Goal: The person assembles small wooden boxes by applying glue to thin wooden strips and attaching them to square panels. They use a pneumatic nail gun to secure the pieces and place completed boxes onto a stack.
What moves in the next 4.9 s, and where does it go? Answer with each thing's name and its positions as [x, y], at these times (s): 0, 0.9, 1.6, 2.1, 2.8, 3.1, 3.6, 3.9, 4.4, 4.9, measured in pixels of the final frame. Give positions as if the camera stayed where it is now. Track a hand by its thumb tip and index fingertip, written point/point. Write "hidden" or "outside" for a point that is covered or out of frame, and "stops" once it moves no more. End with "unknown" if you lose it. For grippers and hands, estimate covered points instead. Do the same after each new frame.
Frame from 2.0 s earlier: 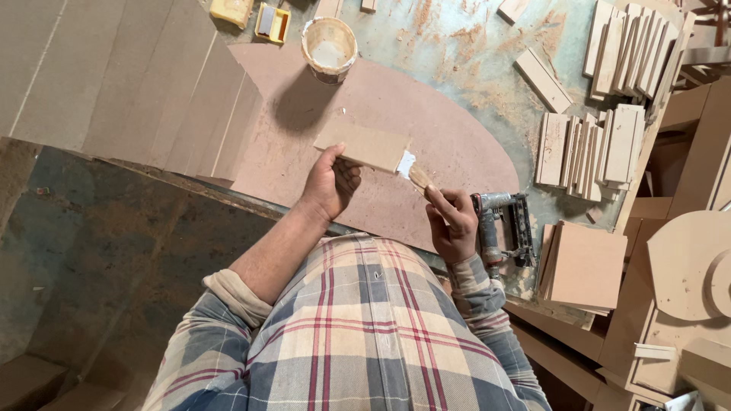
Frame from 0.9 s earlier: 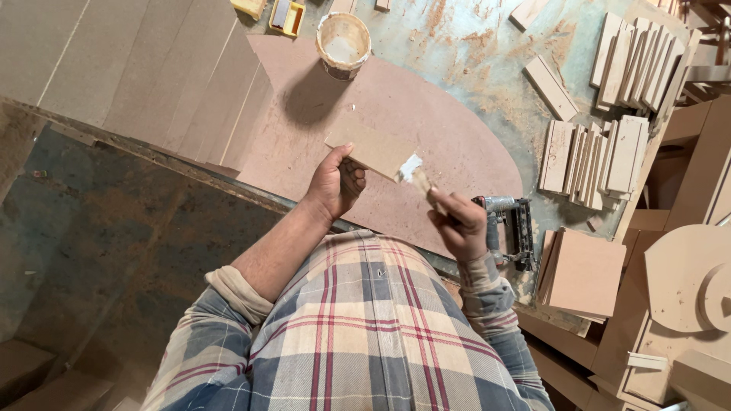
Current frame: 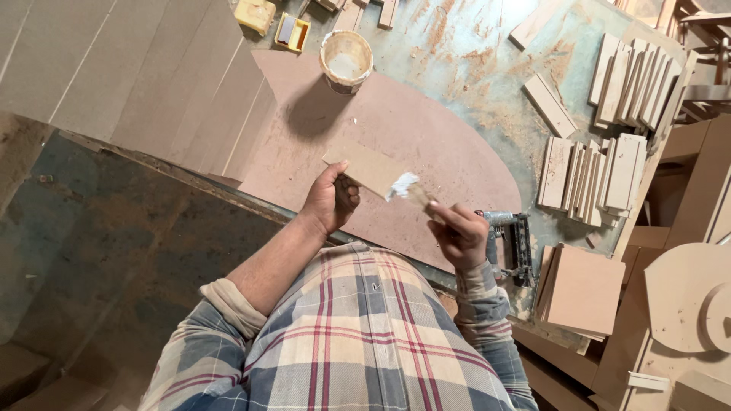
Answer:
wooden glue stick: [420, 195] [352, 68] stops
short grooved wooden strip: [363, 167] [353, 167] [401, 156] [401, 156] [398, 165] [406, 170] [396, 188] [385, 189] [379, 166] [379, 166]
short grooved wooden strip: [359, 179] [345, 184] [279, 126] [282, 136] stops
square wooden panel: [586, 290] [586, 290] [586, 290] [586, 290] [586, 290] [586, 290] [586, 290] [578, 278] [570, 286] [468, 209]
left hand: [345, 161]/[346, 170] [353, 166]/[347, 168] [302, 145]/[283, 139] [410, 205]/[409, 199] [404, 193]/[407, 167] [420, 181]/[423, 165] [423, 181]/[422, 170] [418, 188]/[420, 175] [409, 207]/[415, 185] [427, 202]/[428, 171]
right hand: [430, 219]/[432, 201] [379, 134]/[373, 109] [366, 191]/[360, 189] [410, 219]/[413, 184] [403, 192]/[432, 168] [532, 136]/[536, 126] [578, 144]/[602, 138] [590, 254]/[631, 262] [524, 316]/[568, 290] [499, 239]/[498, 218]

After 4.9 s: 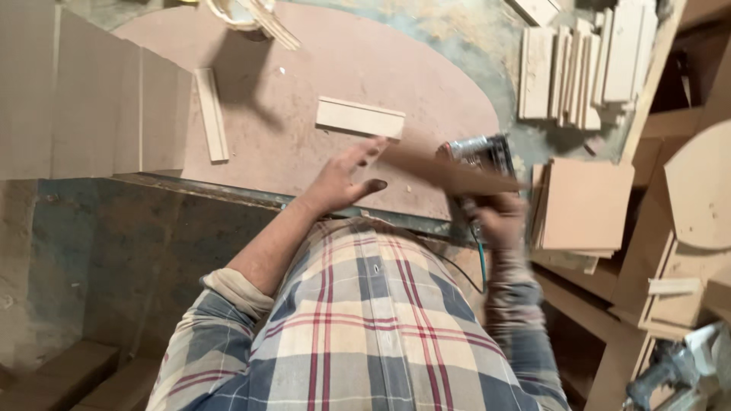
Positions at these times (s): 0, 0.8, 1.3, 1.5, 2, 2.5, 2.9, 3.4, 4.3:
short grooved wooden strip: [360, 119] [384, 133] [378, 135] [378, 130] [378, 118] [383, 88] [390, 81] [392, 108] [392, 108]
short grooved wooden strip: [211, 114] [211, 114] [211, 114] [211, 114] [211, 114] [211, 114] [211, 114] [211, 114] [333, 166]
square wooden panel: [448, 171] [381, 108] [384, 101] [383, 94] [386, 79] [389, 63] [397, 64] [396, 78] [396, 78]
left hand: [380, 184]/[378, 145] [334, 109]/[335, 95] [334, 113]/[332, 106] [335, 112]/[332, 106] [334, 112]/[332, 107] [342, 107]/[344, 103] [343, 115]/[345, 105] [287, 155]/[276, 133] [319, 186]/[331, 177]
right hand: [483, 205]/[479, 182] [417, 119]/[415, 105] [418, 120]/[415, 106] [419, 119]/[416, 105] [418, 119]/[416, 105] [419, 121]/[418, 108] [420, 131]/[418, 120] [571, 159]/[590, 148] [429, 165]/[428, 146]

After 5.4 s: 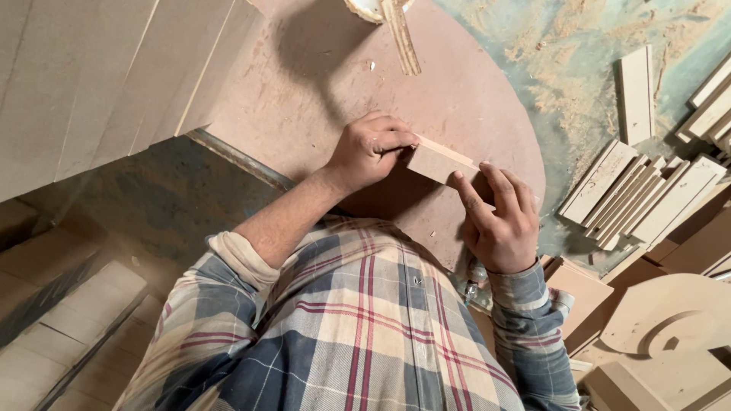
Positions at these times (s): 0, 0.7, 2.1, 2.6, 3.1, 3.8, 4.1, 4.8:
short grooved wooden strip: [441, 163] [441, 167] [419, 181] [442, 162] stops
square wooden panel: [445, 150] hidden [483, 174] [581, 129] stops
long grooved wooden strip: hidden hidden hidden outside [677, 176] [514, 236] [490, 232] [498, 223]
left hand: [395, 144]/[412, 142] [397, 144]/[415, 144] [376, 146]/[378, 139] [390, 98]/[390, 93] unknown
right hand: [473, 201]/[455, 174] [475, 195]/[455, 172] [573, 235]/[633, 250] [633, 21]/[668, 13] [603, 189]/[631, 160] [503, 221]/[508, 209] [479, 217]/[481, 209] [485, 214]/[480, 208]

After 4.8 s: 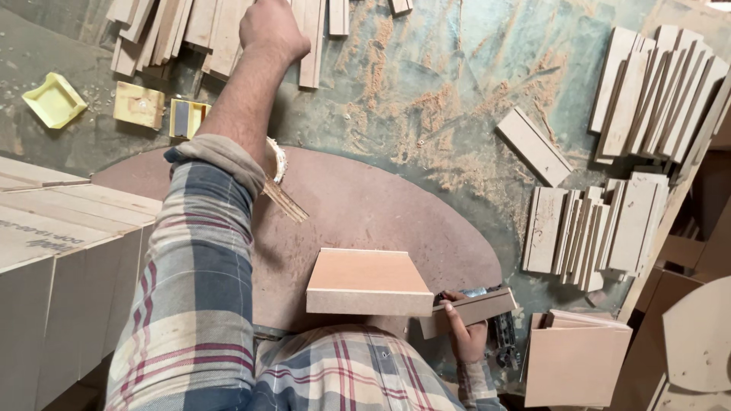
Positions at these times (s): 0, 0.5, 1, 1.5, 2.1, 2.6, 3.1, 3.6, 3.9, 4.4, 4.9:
short grooved wooden strip: [364, 250] [364, 250] [364, 250] [364, 250] [364, 250] [364, 250] [359, 266] [362, 264] [358, 258] [354, 317] [340, 337]
short grooved wooden strip: [369, 303] [369, 303] [369, 303] [369, 303] [369, 303] [369, 303] [353, 296] [357, 291] [355, 283] [336, 286] hidden
long grooved wooden strip: [468, 312] [460, 312] [460, 351] [424, 311] [429, 283] [430, 278] [430, 277] [433, 274] [426, 277] [395, 316] [356, 326]
long grooved wooden strip: [314, 33] [332, 58] [225, 317] [237, 318] [251, 317] [275, 285] [296, 276] [301, 273] [305, 261] [309, 278] hidden
left hand: [298, 43]/[275, 16] [311, 90]/[312, 51] [199, 321]/[205, 313] [239, 318]/[232, 301] [270, 323]/[262, 304] [295, 303]/[291, 283] [308, 295]/[298, 272] [312, 293]/[300, 264] [304, 285]/[297, 253] [311, 296]/[313, 284] [309, 363]/[317, 346]
right hand: [450, 307]/[446, 298] [446, 305]/[443, 294] [448, 344]/[458, 323] [403, 305]/[411, 289] [397, 285]/[401, 278] [395, 288]/[398, 280] [394, 289]/[397, 278] [395, 286]/[399, 275] [399, 286]/[403, 270] [382, 381]/[390, 360] [345, 370]/[366, 341]

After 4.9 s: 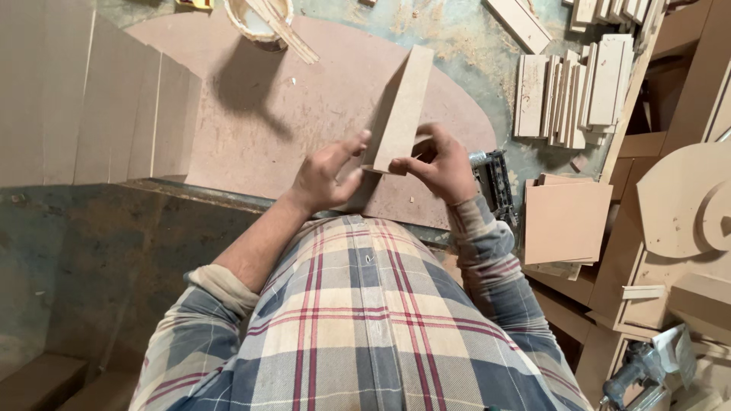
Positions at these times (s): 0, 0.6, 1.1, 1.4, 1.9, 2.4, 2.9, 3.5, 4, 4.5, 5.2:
short grooved wooden strip: [377, 175] hidden hidden hidden hidden hidden hidden hidden hidden [361, 176] hidden
short grooved wooden strip: hidden hidden hidden hidden hidden [375, 69] [376, 71] [378, 71] [376, 70] [377, 119] [377, 173]
square wooden panel: hidden hidden hidden hidden [383, 99] [379, 102] [380, 105] [381, 105] [381, 103] [382, 111] [384, 121]
long grooved wooden strip: [404, 108] [407, 106] [405, 105] [407, 98] [401, 105] [399, 110] [401, 111] [403, 110] [403, 107] [369, 102] hidden
pneumatic nail gun: [492, 185] [492, 185] [477, 182] [453, 205] [448, 219] [433, 215] [429, 210] [421, 210] [415, 206] [470, 195] [472, 193]
left hand: [359, 166]/[369, 137] [372, 168]/[382, 157] [380, 163]/[378, 157] [378, 159]/[380, 152] [373, 162]/[375, 157] [374, 169]/[374, 165] [375, 170]/[376, 166] [373, 185]/[390, 157] [374, 185]/[393, 150] [369, 171]/[353, 107] [355, 154]/[355, 141]
right hand: [396, 161]/[411, 139] [402, 173]/[401, 151] [449, 197]/[485, 174] [452, 199]/[450, 220] [483, 218]/[451, 239] [469, 207]/[446, 240] [463, 207]/[443, 238] [455, 202]/[435, 235] [445, 200]/[427, 226] [464, 203]/[480, 200] [405, 174]/[415, 148]

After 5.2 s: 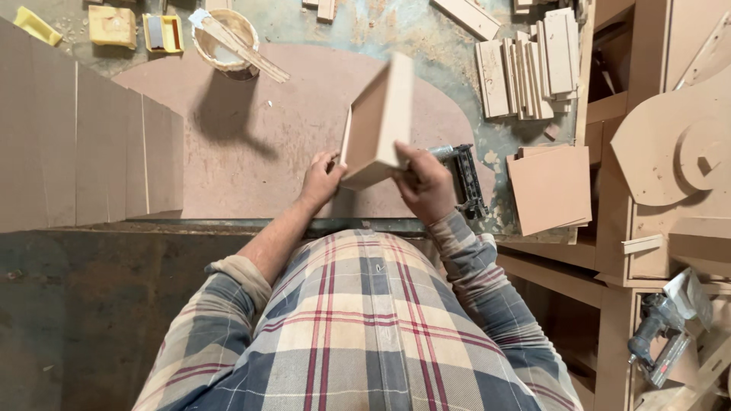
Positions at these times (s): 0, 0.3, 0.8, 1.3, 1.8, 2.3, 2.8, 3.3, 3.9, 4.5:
square wooden panel: [365, 126] [361, 126] [352, 127] [352, 118] [348, 120] [343, 119] [344, 117] [345, 116] [343, 118] [367, 142]
long grooved wooden strip: [396, 111] [362, 123] [371, 122] [372, 119] [368, 121] [367, 120] [371, 119] [373, 117] [370, 119] [348, 115]
pneumatic nail gun: [459, 177] [459, 177] [459, 177] [444, 172] [439, 195] [438, 194] [432, 195] [422, 198] [421, 197] [454, 167]
left hand: [344, 162]/[341, 151] [358, 190]/[349, 153] [372, 185]/[373, 175] [375, 182]/[369, 175] [373, 181]/[367, 175] [375, 183]/[368, 174] [372, 183]/[373, 172] [369, 187]/[374, 173] [361, 185]/[374, 147] [342, 164]/[329, 113]
right hand: [393, 170]/[398, 143] [383, 185]/[377, 162] [399, 182]/[401, 159] [427, 187]/[451, 171] [448, 196]/[459, 221] [450, 189]/[459, 217] [444, 189]/[454, 216] [436, 191]/[447, 216] [437, 191]/[446, 213] [429, 184]/[453, 150]

